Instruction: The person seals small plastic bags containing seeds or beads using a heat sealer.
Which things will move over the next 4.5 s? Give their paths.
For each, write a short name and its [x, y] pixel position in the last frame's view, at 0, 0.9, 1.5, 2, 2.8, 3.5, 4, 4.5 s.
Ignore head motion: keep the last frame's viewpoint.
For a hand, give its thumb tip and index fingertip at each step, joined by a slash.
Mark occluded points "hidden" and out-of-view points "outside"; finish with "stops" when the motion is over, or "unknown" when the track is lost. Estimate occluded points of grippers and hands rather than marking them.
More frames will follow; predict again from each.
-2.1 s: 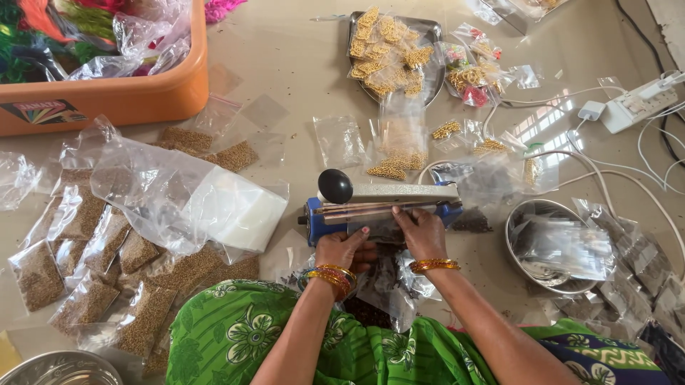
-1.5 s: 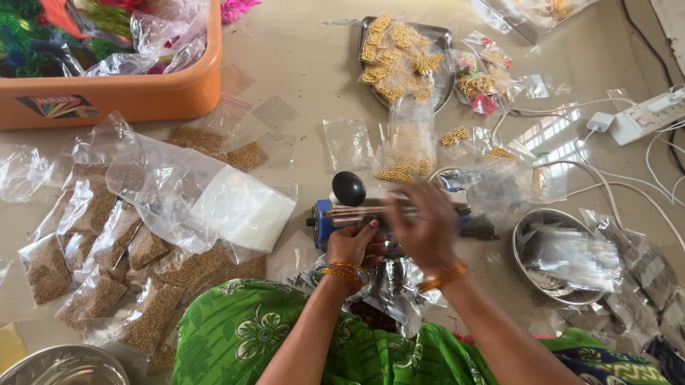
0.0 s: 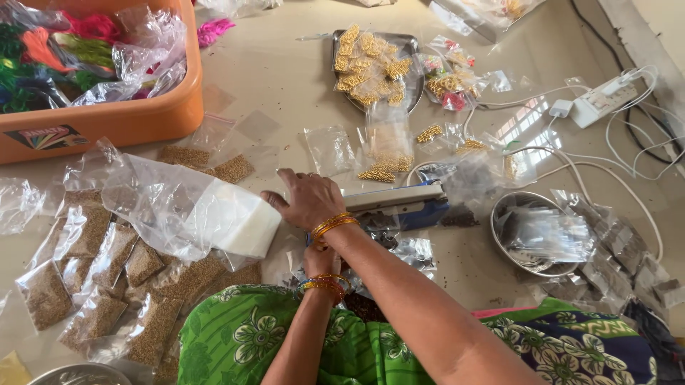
small clear bag of dark seeds: hidden [461, 185] [400, 243] [378, 232] [373, 228] [378, 226] [378, 220] hidden
left hand: [340, 238]/[333, 242] [363, 224]/[366, 229] [411, 266]/[395, 232] [363, 224]/[366, 229] [351, 218]/[355, 232] [353, 229]/[351, 227] [358, 235]/[352, 235] [355, 237]/[357, 240]
right hand: [263, 198]/[285, 179] [457, 210]/[456, 205] [409, 243]/[409, 225] [389, 231]/[394, 234] [389, 218]/[392, 224] [269, 207]/[276, 182] [277, 194]/[294, 189] [307, 203]/[309, 172]

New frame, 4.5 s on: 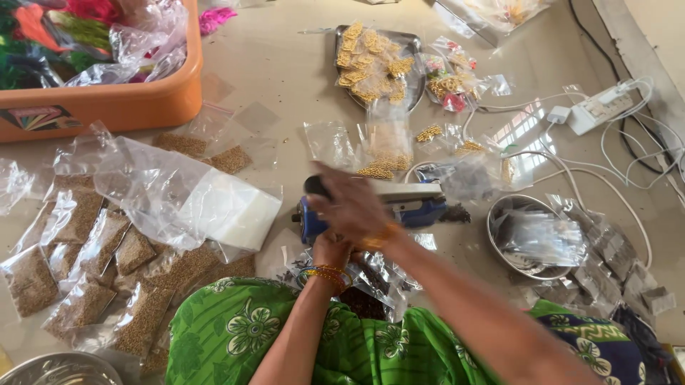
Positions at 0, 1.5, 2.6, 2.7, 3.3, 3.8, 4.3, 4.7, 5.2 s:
blue heat sealer with black-knobbed lever: [383, 199] [366, 196] [366, 196] [366, 196] [376, 201] [378, 204] [373, 201] stops
left hand: [354, 234]/[355, 237] [378, 234]/[380, 233] [361, 216]/[362, 229] [359, 219]/[361, 227] [332, 211]/[345, 210] [356, 229]/[344, 220] [354, 213]/[359, 224] [353, 211]/[357, 224] [366, 232]/[347, 229]
right hand: [310, 197]/[313, 166] [394, 229]/[398, 220] [393, 195]/[401, 202] [344, 190]/[353, 176] [277, 203]/[297, 197] [275, 188]/[292, 180] [435, 206]/[439, 188] [452, 206]/[462, 185] [462, 206]/[465, 197]

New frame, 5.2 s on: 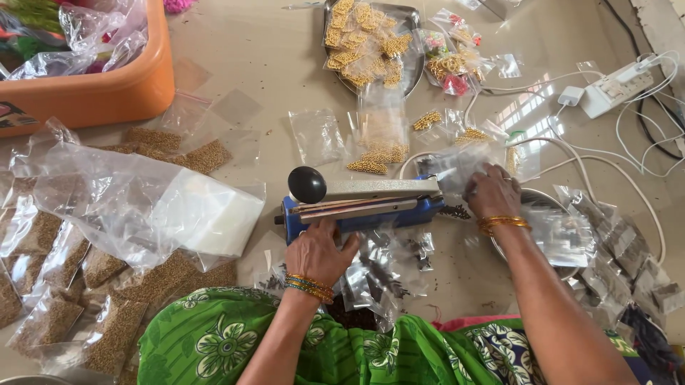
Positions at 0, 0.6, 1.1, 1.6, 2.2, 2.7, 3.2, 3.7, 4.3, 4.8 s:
small clear bag of dark seeds: [467, 171] [390, 247] [364, 236] [370, 227] [378, 215] [375, 212] [374, 211] [378, 219] hidden hidden
small clear bag of dark seeds: hidden hidden hidden hidden hidden hidden hidden [462, 164] [465, 170] [380, 232]
left hand: [356, 235]/[335, 231] [382, 251]/[384, 243] [347, 219]/[343, 231] [347, 221]/[348, 232] [350, 217]/[351, 223] [353, 218]/[353, 226] [357, 220]/[355, 229] [357, 216]/[358, 225] [360, 240]/[333, 228] [368, 227]/[369, 223]
right hand: [466, 198]/[469, 189] [394, 246]/[399, 238] [383, 230]/[386, 234] [392, 216]/[395, 228] [241, 198]/[259, 167] [247, 190]/[277, 181] [248, 189]/[268, 167] [451, 162]/[461, 160] [478, 167]/[490, 160] [393, 225]/[394, 216]

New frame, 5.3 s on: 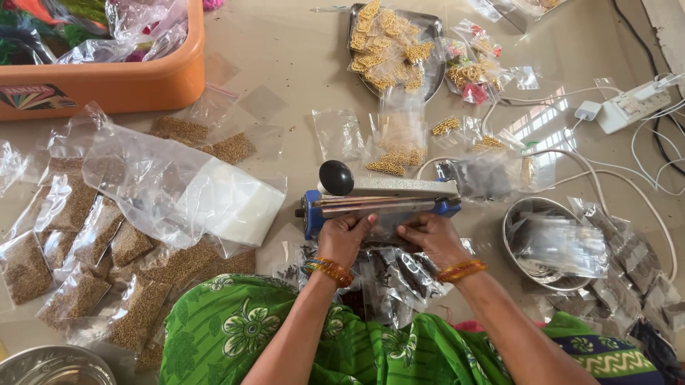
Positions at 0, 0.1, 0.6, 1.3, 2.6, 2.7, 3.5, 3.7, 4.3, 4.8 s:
small clear bag of dark seeds: [387, 232] [393, 225] [397, 208] [397, 213] [381, 229] [386, 226] [390, 223] [395, 221] [378, 219] [408, 243]
left hand: [374, 217]/[370, 227] [374, 215]/[382, 214] [380, 227]/[386, 218] [378, 221]/[380, 206] [363, 223]/[360, 231] [358, 227]/[358, 219] [362, 222]/[356, 213] [360, 220]/[358, 205] [339, 200]/[348, 230] [394, 246]/[395, 245]
right hand: [400, 231]/[400, 228] [409, 229]/[407, 227] [432, 212]/[420, 208] [427, 213]/[416, 209] [304, 175]/[314, 156] [268, 186]/[277, 162] [274, 178]/[297, 161] [290, 188]/[309, 152] [352, 238]/[354, 209] [438, 241]/[429, 236]

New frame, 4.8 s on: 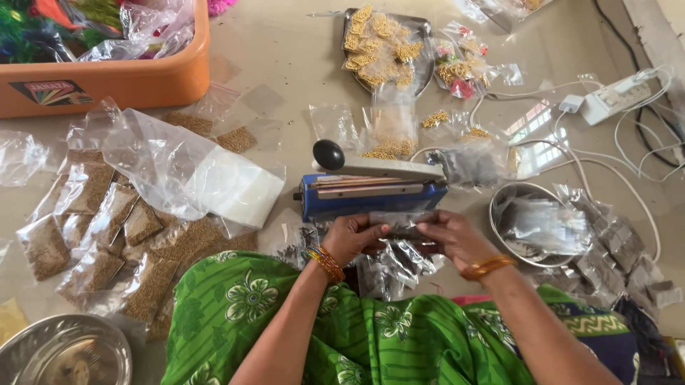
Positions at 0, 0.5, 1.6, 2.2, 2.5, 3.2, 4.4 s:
bunch of sealed dark seed packets: [394, 267] [413, 266] [410, 260] [427, 263] [416, 255] [426, 255] outside
left hand: [385, 227]/[387, 228] [350, 241]/[319, 224] [388, 246]/[364, 220] [414, 257]/[396, 233] [388, 231]/[357, 219] [419, 251]/[413, 216] outside
right hand: [426, 223]/[419, 219] [419, 248]/[445, 210] [403, 247]/[433, 223] [412, 231]/[418, 220] [412, 238]/[427, 217] [425, 231]/[423, 210] [422, 232]/[429, 229]

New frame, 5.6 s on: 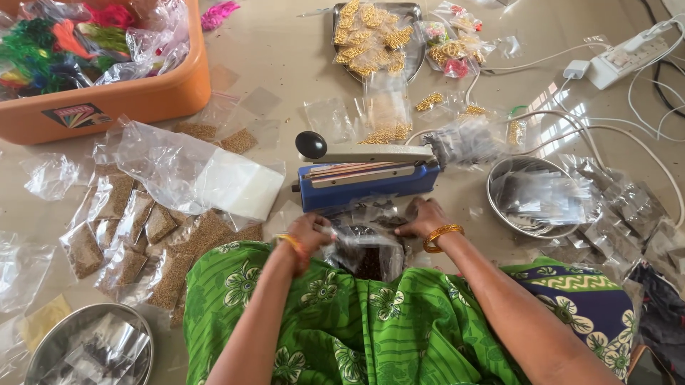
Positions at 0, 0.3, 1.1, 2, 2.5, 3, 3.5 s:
few clear packets of dark seeds: [375, 218] [397, 198] [374, 208] [360, 209] [350, 215] [334, 245] [350, 237]
small clear bag of dark seeds: [297, 235] [298, 235] [309, 235] [315, 232] [319, 234] [328, 245] [341, 242]
left hand: [335, 239]/[327, 225] [291, 217]/[282, 215] [304, 207]/[274, 207] [315, 213]/[287, 204] [321, 204]/[288, 202] [332, 218]/[299, 210] [333, 224]/[301, 212]
right hand: [398, 234]/[413, 204] [410, 211]/[413, 200] [381, 211]/[391, 207] [370, 215]/[375, 210] [359, 222]/[365, 215] [346, 242]/[333, 219] [364, 211]/[367, 206]

